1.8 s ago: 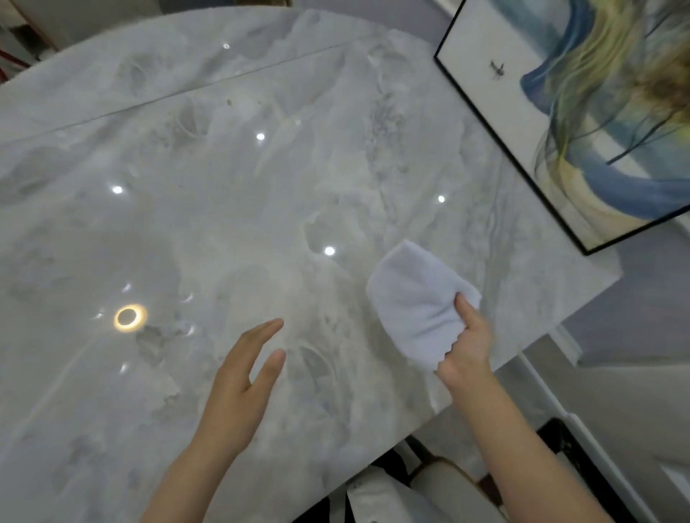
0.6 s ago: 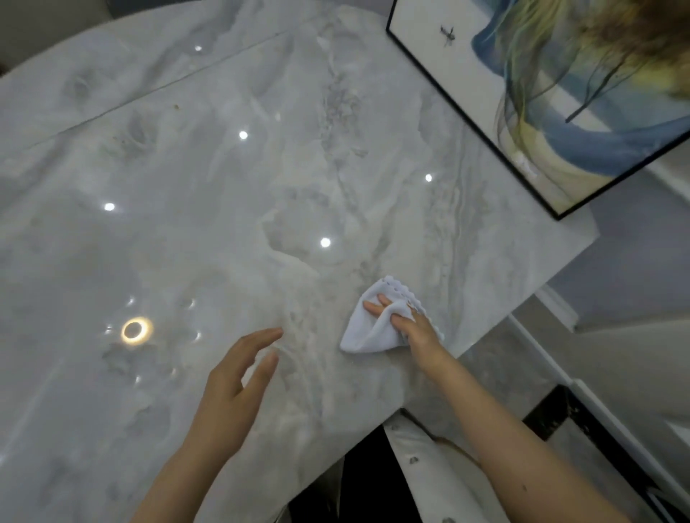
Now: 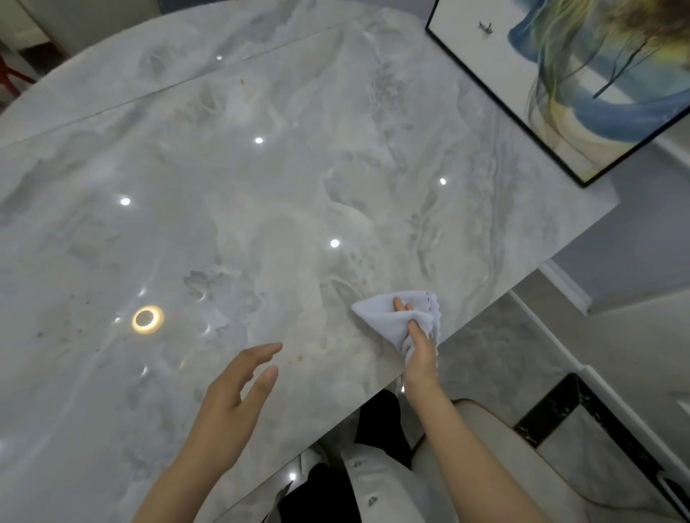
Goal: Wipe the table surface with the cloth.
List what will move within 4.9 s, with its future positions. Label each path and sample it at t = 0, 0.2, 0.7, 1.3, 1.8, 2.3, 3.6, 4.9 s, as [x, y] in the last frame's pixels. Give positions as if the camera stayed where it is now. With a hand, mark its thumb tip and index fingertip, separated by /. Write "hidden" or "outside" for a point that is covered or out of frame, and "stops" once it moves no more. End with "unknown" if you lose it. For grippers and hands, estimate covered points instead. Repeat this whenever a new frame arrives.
white cleaning cloth: [401, 318] [367, 324] [293, 327] [283, 328] [326, 313] [361, 252] [270, 363] [218, 381]
left hand: [271, 370]/[287, 348] [248, 379]/[266, 354] [164, 389]/[180, 365] [140, 380]/[158, 357] [238, 339]/[253, 320] [267, 281]/[281, 267] outside/[27, 440] outside
right hand: [403, 314]/[397, 297] [366, 318]/[371, 298] [294, 328]/[287, 305] [305, 318]/[283, 322] [355, 294]/[331, 296] [376, 245]/[359, 245] [257, 375]/[273, 359] [202, 393]/[233, 372]

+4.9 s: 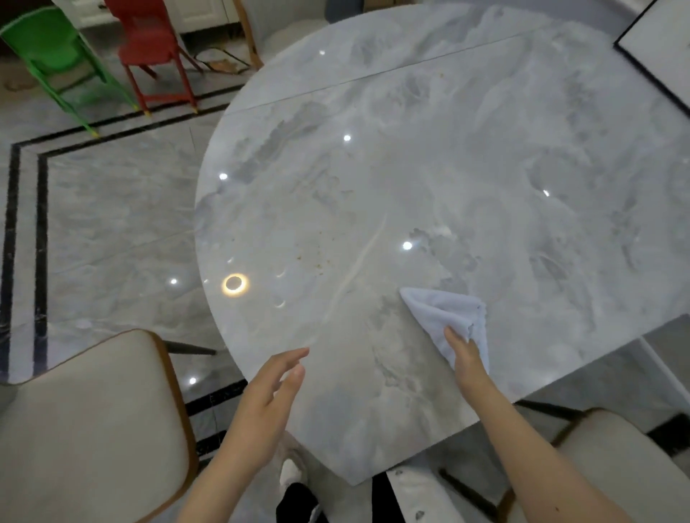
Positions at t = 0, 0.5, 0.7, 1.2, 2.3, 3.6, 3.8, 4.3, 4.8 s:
white cleaning cloth: [451, 321] [413, 369] [411, 371] [411, 372] [389, 353] [372, 312] [362, 293] [339, 257] [348, 265]
left hand: [299, 366]/[315, 350] [243, 397]/[265, 386] [263, 401]/[287, 388] [295, 390]/[318, 378] [282, 265]/[305, 271] [271, 181]/[292, 194] [271, 176]/[290, 189] [270, 163]/[292, 177] [271, 167]/[291, 181]
right hand: [445, 327]/[454, 319] [399, 370]/[411, 353] [394, 370]/[413, 351] [388, 367]/[405, 349] [375, 339]/[394, 328] [364, 297]/[385, 295] [356, 278]/[373, 272] [333, 250]/[353, 252] [354, 274]/[350, 259]

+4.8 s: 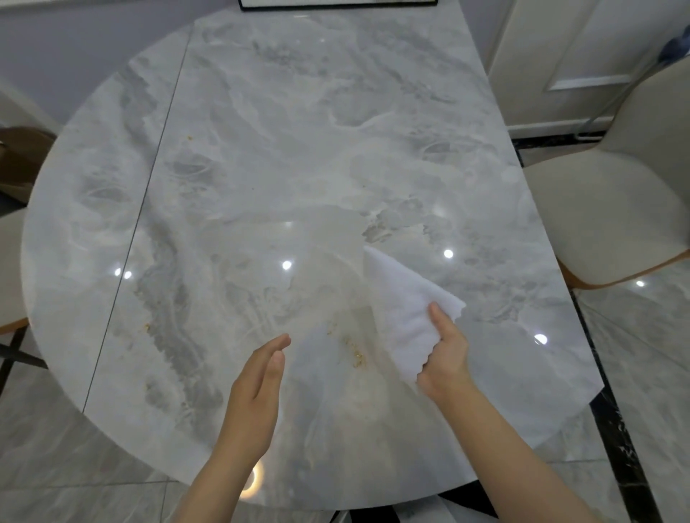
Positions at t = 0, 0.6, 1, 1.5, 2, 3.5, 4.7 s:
white cleaning cloth: [410, 310] [478, 317] [426, 324] [350, 323] [335, 315] [379, 333] [286, 302]
left hand: [275, 354]/[292, 336] [294, 357]/[309, 339] [281, 355]/[299, 340] [263, 363]/[281, 343] [248, 364]/[266, 347] [200, 350]/[232, 339] [77, 294]/[122, 285]
right hand: [425, 306]/[401, 305] [471, 324]/[476, 310] [402, 337]/[413, 309] [337, 337]/[343, 316] [347, 315]/[329, 320] [355, 338]/[365, 314] [257, 299]/[286, 285]

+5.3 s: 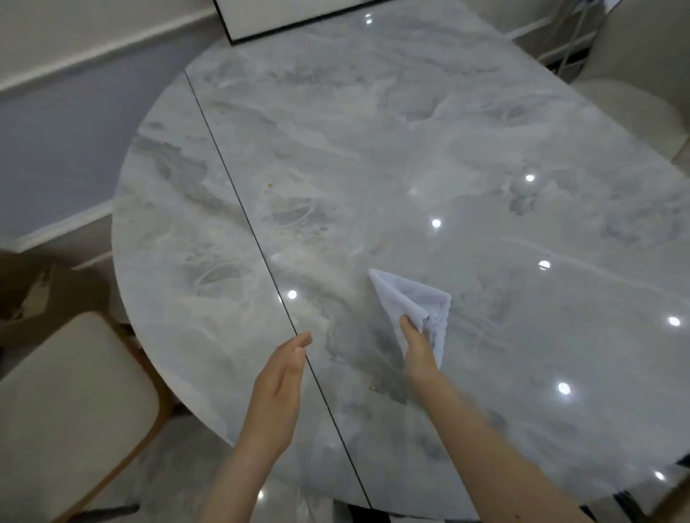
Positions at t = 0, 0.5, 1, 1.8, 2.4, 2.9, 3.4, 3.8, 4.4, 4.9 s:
white cleaning cloth: [415, 310] [408, 341] [608, 380] [601, 402] [437, 424] [377, 384] [343, 326] [329, 294] [326, 224] [281, 198]
left hand: [297, 349]/[314, 334] [303, 358]/[323, 341] [400, 418]/[411, 394] [413, 414]/[419, 396] [227, 393]/[255, 381] [151, 353]/[188, 338] [155, 282]/[189, 276] [157, 228]/[189, 232] [144, 174]/[175, 183] [145, 169]/[178, 180]
right hand: [402, 317]/[415, 309] [433, 341]/[400, 347] [652, 403]/[610, 378] [595, 412]/[597, 392] [418, 426]/[441, 409] [351, 376]/[380, 367] [313, 320]/[346, 310] [308, 282]/[332, 279] [312, 212]/[336, 212] [264, 198]/[284, 192]

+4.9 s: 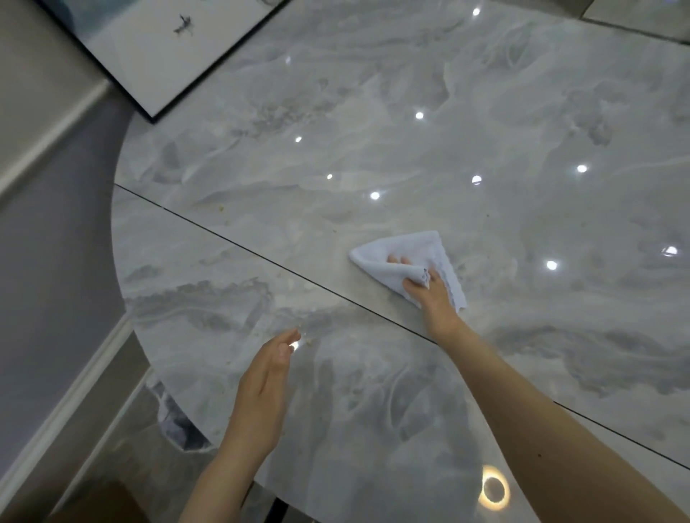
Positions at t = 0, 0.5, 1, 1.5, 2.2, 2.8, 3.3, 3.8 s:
white cleaning cloth: [410, 264] [365, 357] [490, 277] [658, 127] [551, 109] [494, 183] [471, 307] [507, 372]
left hand: [280, 346]/[302, 328] [289, 319]/[308, 305] [368, 268]/[380, 258] [448, 173]/[443, 169] [460, 163]/[448, 148] [431, 166]/[438, 154] [399, 205]/[414, 191] [409, 243]/[420, 233]
right hand: [400, 277]/[393, 256] [378, 372]/[367, 353] [527, 276]/[493, 268] [681, 138]/[669, 117] [550, 101]/[553, 97] [501, 183]/[487, 172] [477, 313]/[468, 295] [522, 358]/[509, 367]

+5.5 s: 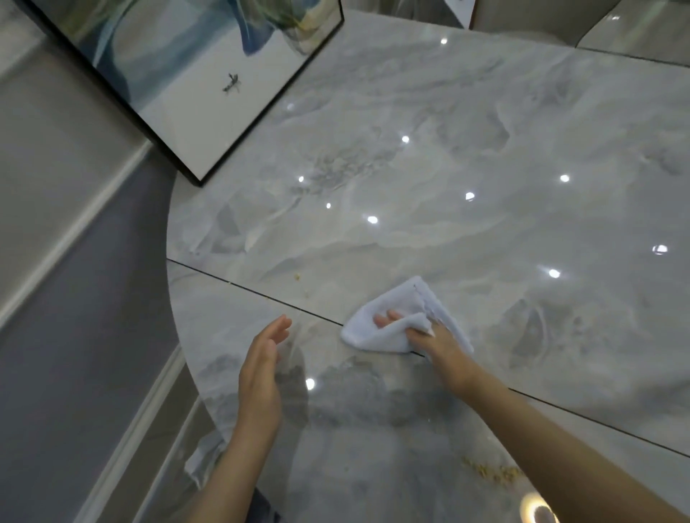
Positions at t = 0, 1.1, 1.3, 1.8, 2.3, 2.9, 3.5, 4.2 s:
white cleaning cloth: [404, 319] [350, 271] [307, 263] [227, 246] [298, 314] [431, 501] [318, 274] [209, 281]
left hand: [268, 338]/[286, 316] [200, 374]/[217, 347] [191, 359]/[206, 335] [123, 361]/[141, 333] [139, 390]/[169, 354] [256, 456]/[276, 423] [150, 394]/[178, 358] [115, 380]/[143, 345]
right hand: [400, 326]/[391, 312] [332, 270]/[340, 269] [291, 261]/[290, 265] [214, 252]/[209, 244] [298, 319]/[277, 312] [452, 509]/[426, 485] [321, 268]/[324, 269] [204, 274]/[198, 275]

